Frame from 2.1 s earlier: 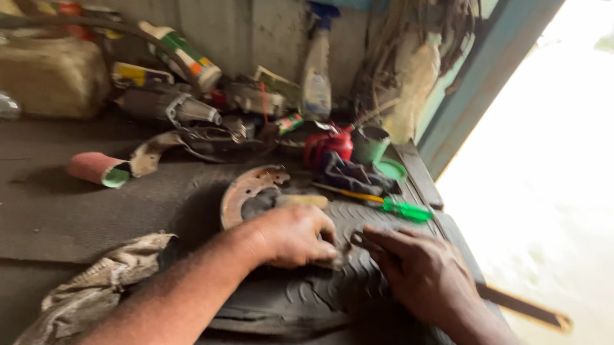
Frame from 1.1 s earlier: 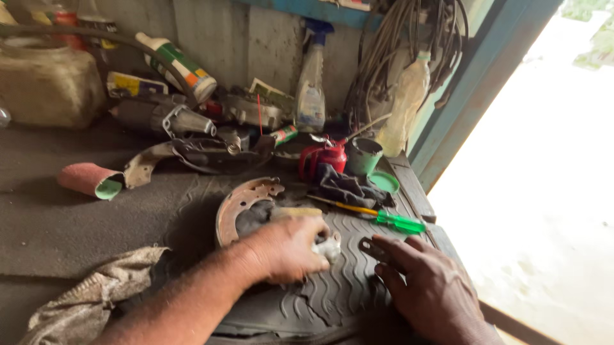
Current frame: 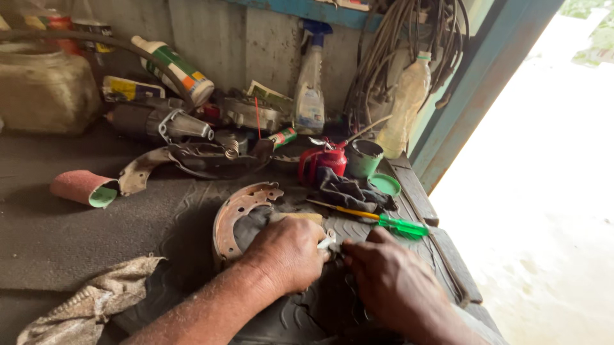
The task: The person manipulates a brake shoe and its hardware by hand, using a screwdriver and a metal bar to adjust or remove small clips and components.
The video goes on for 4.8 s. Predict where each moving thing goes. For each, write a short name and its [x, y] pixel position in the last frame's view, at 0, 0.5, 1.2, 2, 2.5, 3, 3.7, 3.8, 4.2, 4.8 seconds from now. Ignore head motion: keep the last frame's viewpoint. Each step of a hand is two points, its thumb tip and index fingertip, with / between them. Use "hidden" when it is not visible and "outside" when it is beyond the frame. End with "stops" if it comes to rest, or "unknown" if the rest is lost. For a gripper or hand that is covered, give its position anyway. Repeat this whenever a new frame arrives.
long flat metal blade with end holes: [427, 295] [414, 304] [412, 305] [412, 305] [439, 299] [427, 307] [426, 308] [424, 306] stops
small silver brake lever: [325, 245] [329, 248] [327, 244] [331, 244] [326, 256] [331, 252] stops
left hand: [326, 255]/[317, 249] [315, 261]/[314, 254] [322, 254]/[316, 234] [320, 253]/[319, 234] [321, 259]/[324, 250] [324, 261]/[318, 264] [321, 262]/[317, 260] [326, 260]/[317, 259] stops
right hand: [351, 256]/[340, 238] [337, 264]/[332, 243] [344, 255]/[337, 244] [345, 258]/[340, 255] [360, 255]/[353, 229] [358, 265]/[347, 238] [353, 263]/[348, 240] [349, 263]/[342, 234] [353, 262]/[348, 238] [346, 264]/[341, 236]

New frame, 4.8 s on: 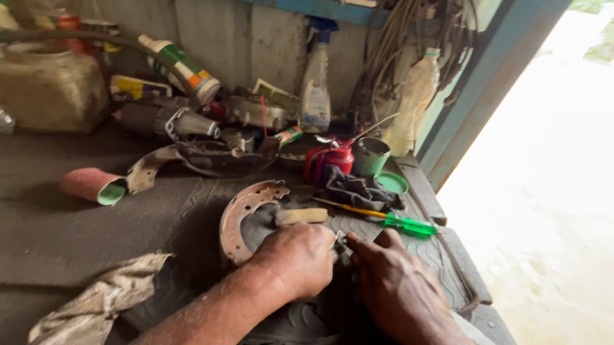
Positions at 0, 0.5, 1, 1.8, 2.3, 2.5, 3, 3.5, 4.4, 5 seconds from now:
long flat metal blade with end holes: [425, 300] [422, 296] [421, 294] [439, 296] [437, 299] [440, 301] [440, 292] [445, 285] [445, 276] [470, 290]
left hand: [334, 254]/[323, 252] [331, 254]/[318, 249] [329, 255]/[318, 251] [326, 249]/[328, 240] [339, 254]/[320, 236] [334, 254]/[322, 244] [335, 252]/[323, 237] stops
right hand: [350, 258]/[345, 229] [349, 256]/[342, 228] [353, 257]/[344, 227] [360, 255]/[353, 228] [360, 255]/[351, 231] [357, 249]/[355, 225] [352, 249]/[347, 227] [352, 241]/[345, 222] [351, 240]/[342, 219] [372, 240]/[370, 226]

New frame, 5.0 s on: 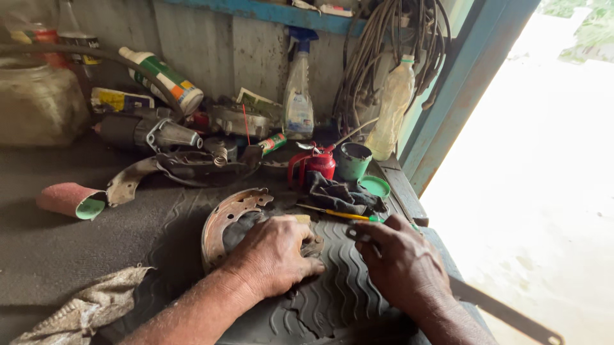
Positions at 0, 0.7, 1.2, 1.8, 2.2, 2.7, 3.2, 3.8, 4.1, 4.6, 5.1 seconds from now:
long flat metal blade with end holes: [451, 286] [446, 284] [434, 286] [416, 295] [422, 294] [419, 296] [420, 284] [415, 289] [416, 289] [412, 297] [412, 294]
small silver brake lever: [311, 250] [296, 254] [284, 267] [300, 268] [307, 269] [307, 270] [308, 264] [305, 268] stops
left hand: [321, 265]/[312, 239] [301, 270]/[288, 238] [299, 249]/[293, 234] [304, 260]/[295, 230] [312, 263]/[311, 241] [312, 258]/[305, 234] [309, 252]/[310, 232] [310, 252]/[310, 225] [311, 252]/[305, 227] [309, 257]/[306, 234] [308, 257]/[301, 229]
right hand: [356, 241]/[354, 227] [353, 241]/[353, 222] [359, 239]/[355, 215] [330, 264]/[324, 254] [336, 262]/[321, 241] [331, 255]/[323, 238] [334, 259]/[319, 241] [333, 260]/[330, 244] [334, 258]/[328, 244] [328, 258]/[318, 243] [324, 258]/[314, 236]

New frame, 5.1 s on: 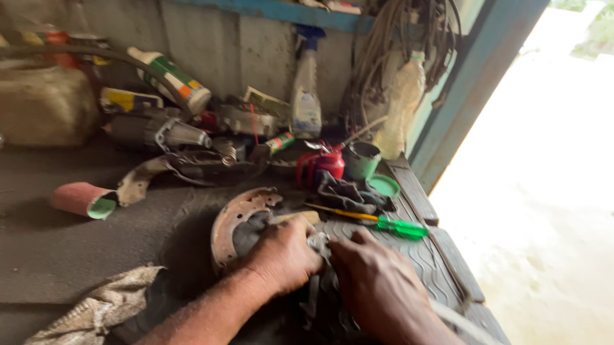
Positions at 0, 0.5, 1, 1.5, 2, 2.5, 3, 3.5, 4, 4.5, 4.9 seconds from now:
long flat metal blade with end holes: [424, 301] [431, 291] [431, 287] [426, 277] [491, 150] [414, 160] [400, 159] [412, 160] [392, 156] [391, 159] [386, 153]
small silver brake lever: [315, 275] [318, 260] [316, 259] [316, 259] [315, 260] [317, 259] [317, 258] [318, 255] [317, 261] [318, 253] [321, 256]
left hand: [318, 261]/[310, 233] [322, 271]/[312, 237] [322, 273]/[317, 248] [325, 270]/[318, 243] [323, 274]/[316, 250] [325, 273]/[316, 251] [328, 272]/[320, 249] [323, 271]/[323, 244] [321, 268]/[311, 246] [316, 260]/[310, 245] [324, 267]/[319, 244]
right hand: [334, 263]/[324, 241] [348, 255]/[340, 220] [343, 252]/[328, 230] [348, 243]/[342, 211] [487, 197]/[482, 193] [409, 222]/[407, 222] [363, 213]/[360, 208] [342, 227]/[342, 220] [335, 224]/[337, 219] [334, 219]/[333, 216] [332, 223]/[333, 216]

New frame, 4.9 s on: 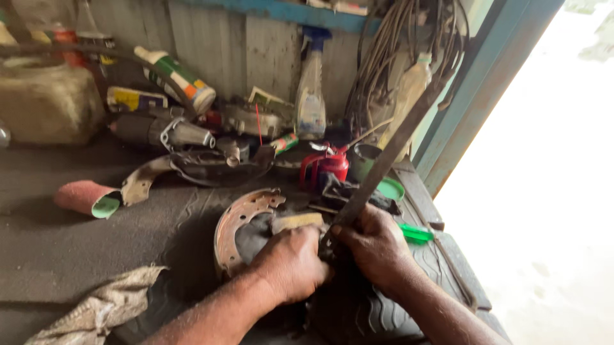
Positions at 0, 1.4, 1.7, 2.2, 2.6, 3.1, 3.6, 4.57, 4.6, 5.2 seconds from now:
long flat metal blade with end holes: [391, 153] [441, 168] [411, 240] [448, 228] [443, 204] [445, 190] [440, 247] [377, 300] [378, 301] [388, 294]
small silver brake lever: [323, 257] [314, 258] [312, 249] [317, 252] [316, 251] [315, 243] [319, 250] [324, 249] stops
left hand: [327, 268]/[322, 244] [325, 280]/[318, 237] [318, 261]/[312, 224] [318, 263]/[315, 236] [313, 256]/[317, 229] [302, 245]/[307, 229] [316, 250]/[317, 235] [311, 248]/[311, 235] [310, 246]/[309, 235] [312, 254]/[309, 238]
right hand: [335, 224]/[336, 217] [361, 211]/[363, 207] [338, 233]/[347, 228] [332, 245]/[345, 240] [330, 236]/[344, 228] [328, 233]/[345, 227] [328, 240]/[337, 235] [338, 256]/[336, 243] [338, 259]/[335, 245] [330, 248]/[339, 242]

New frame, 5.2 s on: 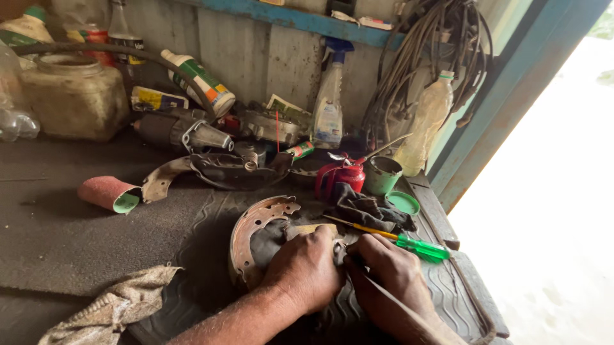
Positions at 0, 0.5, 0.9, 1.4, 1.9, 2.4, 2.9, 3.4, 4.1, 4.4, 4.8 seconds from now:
long flat metal blade with end holes: [403, 309] [467, 234] [475, 240] [472, 270] [471, 260] [475, 267] [478, 272] [476, 275] [475, 267] [473, 274] [442, 262]
left hand: [325, 263]/[323, 245] [328, 260]/[323, 241] [331, 267]/[325, 248] [328, 267]/[326, 249] [332, 271]/[325, 248] [329, 270]/[325, 250] [323, 269]/[322, 249] [326, 262]/[324, 246] [326, 259]/[329, 244] [335, 263]/[328, 247] [310, 271]/[309, 262]
right hand: [345, 257]/[355, 252] [348, 247]/[351, 230] [353, 238]/[356, 229] [361, 239]/[363, 236] [368, 230]/[359, 229] [359, 230]/[358, 231] [353, 230]/[353, 229] [352, 238]/[354, 234] [345, 247]/[348, 242] [346, 247]/[347, 241] [350, 238]/[346, 236]

